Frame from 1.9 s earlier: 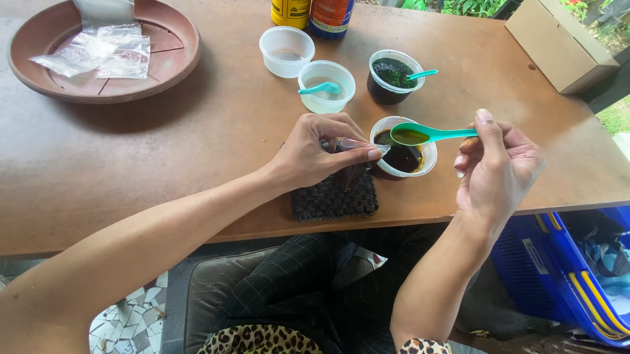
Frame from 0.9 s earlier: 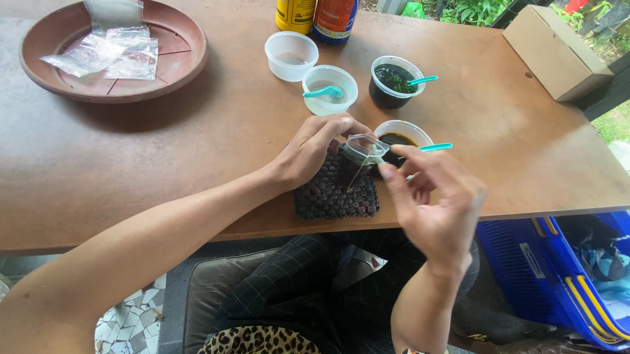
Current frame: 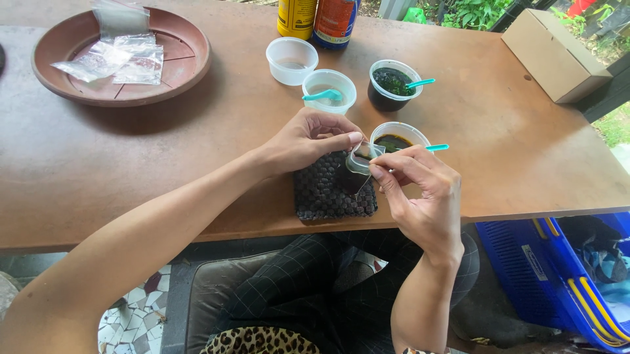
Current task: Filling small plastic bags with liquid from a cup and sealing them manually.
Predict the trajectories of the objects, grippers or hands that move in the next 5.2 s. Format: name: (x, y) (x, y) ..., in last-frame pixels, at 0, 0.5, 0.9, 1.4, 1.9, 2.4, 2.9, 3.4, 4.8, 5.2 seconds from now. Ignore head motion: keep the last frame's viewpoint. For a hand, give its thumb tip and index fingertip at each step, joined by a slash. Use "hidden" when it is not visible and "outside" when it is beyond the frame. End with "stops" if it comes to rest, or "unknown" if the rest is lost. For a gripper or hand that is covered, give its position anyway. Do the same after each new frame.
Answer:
left hand: (362, 138)/(373, 138) (366, 146)/(373, 139) (364, 142)/(368, 134) (357, 153)/(367, 130) (357, 158)/(371, 124) (353, 158)/(370, 121) (353, 157)/(370, 116) (350, 158)/(370, 119) (349, 159)/(370, 117) (343, 157)/(368, 113)
right hand: (374, 164)/(370, 162) (372, 172)/(375, 170) (382, 166)/(384, 164) (386, 162)/(397, 148) (388, 161)/(397, 149) (379, 164)/(389, 150) (380, 164)/(391, 151) (381, 162)/(391, 149) (384, 165)/(390, 155) (385, 166)/(392, 156)

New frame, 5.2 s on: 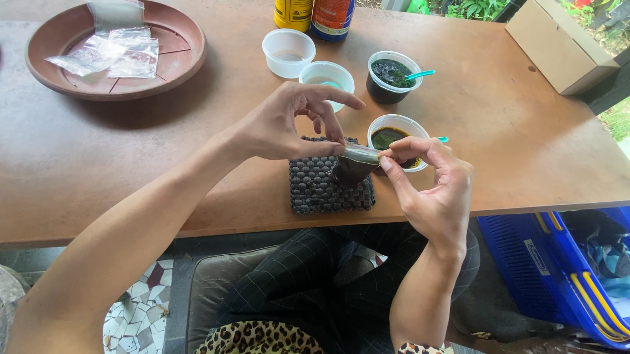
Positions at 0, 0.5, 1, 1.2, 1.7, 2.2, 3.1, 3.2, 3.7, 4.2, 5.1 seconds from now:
left hand: (340, 151)/(365, 106) (339, 152)/(367, 99) (338, 153)/(367, 97) (339, 153)/(367, 96) (339, 154)/(367, 94) (341, 156)/(368, 96) (339, 155)/(367, 96) (339, 154)/(366, 94) (335, 153)/(361, 90) (341, 155)/(365, 91) (346, 155)/(367, 82)
right hand: (384, 159)/(390, 149) (384, 159)/(390, 151) (383, 163)/(389, 153) (381, 163)/(388, 151) (380, 160)/(387, 146) (372, 161)/(382, 150) (374, 164)/(386, 152) (374, 164)/(386, 152) (376, 165)/(386, 152) (372, 165)/(383, 151) (370, 157)/(379, 148)

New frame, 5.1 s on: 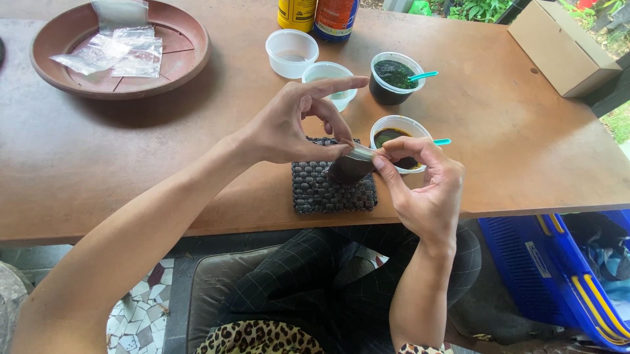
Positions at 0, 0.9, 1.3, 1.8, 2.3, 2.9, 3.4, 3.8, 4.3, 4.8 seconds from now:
small zip bag of dark liquid: (352, 165) (351, 167) (351, 166) (351, 166) (350, 166) (350, 169) (347, 169) (345, 153) (338, 160) (339, 163)
left hand: (348, 155)/(371, 82) (348, 156)/(370, 84) (351, 158)/(372, 79) (351, 157)/(373, 80) (349, 158)/(373, 83) (353, 160)/(374, 85) (351, 161)/(371, 79) (354, 138)/(358, 46) (341, 138)/(364, 59) (296, 17)/outside
right hand: (372, 157)/(382, 148) (370, 156)/(379, 146) (369, 157)/(378, 147) (369, 157)/(377, 148) (368, 159)/(377, 147) (365, 160)/(372, 150) (360, 158)/(370, 147) (356, 135)/(373, 120) (346, 146)/(362, 127) (348, 149)/(361, 131)

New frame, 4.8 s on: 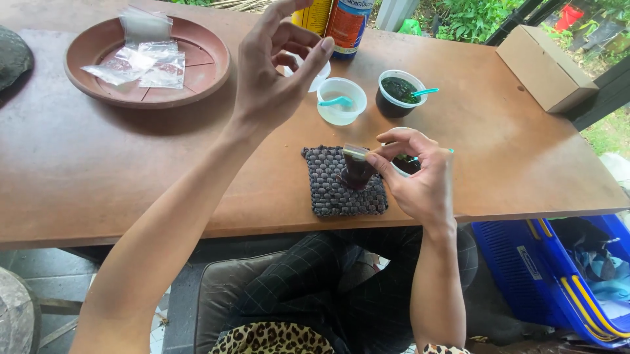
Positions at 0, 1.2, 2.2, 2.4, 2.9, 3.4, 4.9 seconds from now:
small zip bag of dark liquid: (357, 167) (354, 164) (408, 139) (434, 111) (483, 62) (483, 54) (482, 109)
brown cardboard box: (545, 68) (545, 68) (545, 68) (542, 65) (538, 61) (540, 63) (507, 60)
left hand: (329, 41)/(314, 5) (320, 225)/(321, 194) (413, 117)/(468, 54) (437, 88)/(441, 85) (494, 46)/outside (488, 42)/outside (493, 97)/(532, 68)
right hand: (366, 155)/(378, 140) (361, 153)/(370, 136) (420, 119)/(449, 87) (527, 52)/(534, 58) (540, 76)/(575, 68) (549, 75)/(564, 73) (524, 90)/(534, 84)

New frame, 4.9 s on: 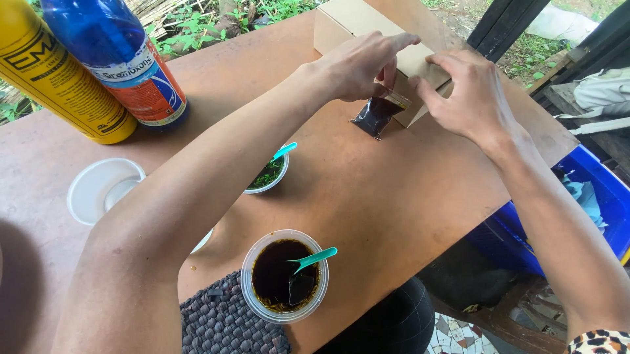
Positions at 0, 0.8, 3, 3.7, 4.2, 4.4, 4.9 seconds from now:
brown cardboard box: (379, 49) (381, 50) (382, 68) stops
plastic cup of brown liquid: (285, 275) (285, 275) (285, 275) (285, 275) (285, 275) (285, 275) (312, 276)
left hand: (385, 95)/(416, 40) (385, 81)/(430, 44) unknown
right hand: (415, 81)/(426, 63) (428, 81)/(429, 67) (452, 60)/(451, 51) (388, 135)/(391, 109) (282, 351)/(258, 221) outside/(249, 245) (307, 338)/(294, 222)

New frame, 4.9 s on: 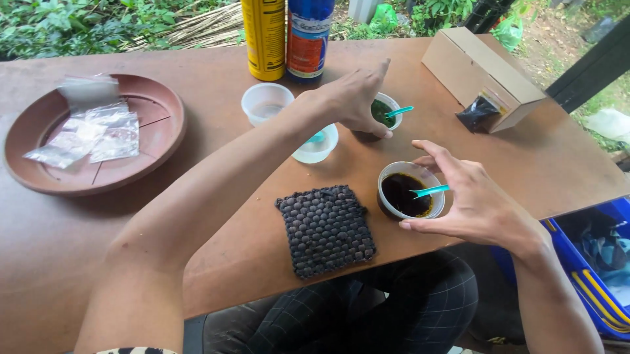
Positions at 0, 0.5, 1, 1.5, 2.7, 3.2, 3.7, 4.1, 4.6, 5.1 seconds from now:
teal plastic spoon: (429, 191) (466, 165) (449, 129) (401, 110) (384, 110) stops
dark woven cloth pad: (326, 231) (326, 231) (326, 231) (326, 231) (332, 222) (353, 212) (408, 180) (416, 157) (380, 190) (304, 204)
plastic cup of brown liquid: (409, 192) (444, 163) (432, 126) (383, 110) (363, 113) stops
plastic cup of green liquid: (382, 114) (381, 128) (397, 183) (432, 215) (419, 200) (458, 193) (496, 180) (500, 185) (482, 186) (455, 190)
left hand: (388, 140)/(387, 58) (388, 153)/(395, 66) (399, 212)/(418, 115) (432, 238)/(453, 143) (344, 271)/(344, 215) (364, 247)/(367, 202) (420, 209)/(417, 170) (429, 179)/(424, 148) (387, 219)/(391, 182) (316, 237)/(317, 193)
right hand: (402, 228)/(413, 143) (434, 192)/(455, 116) (421, 145)/(447, 82) (378, 135)/(392, 64) (409, 236)/(403, 166) (448, 230)/(450, 144) (483, 213)/(501, 124) (488, 217)/(509, 126) (472, 221)/(490, 124) (447, 225)/(457, 128)

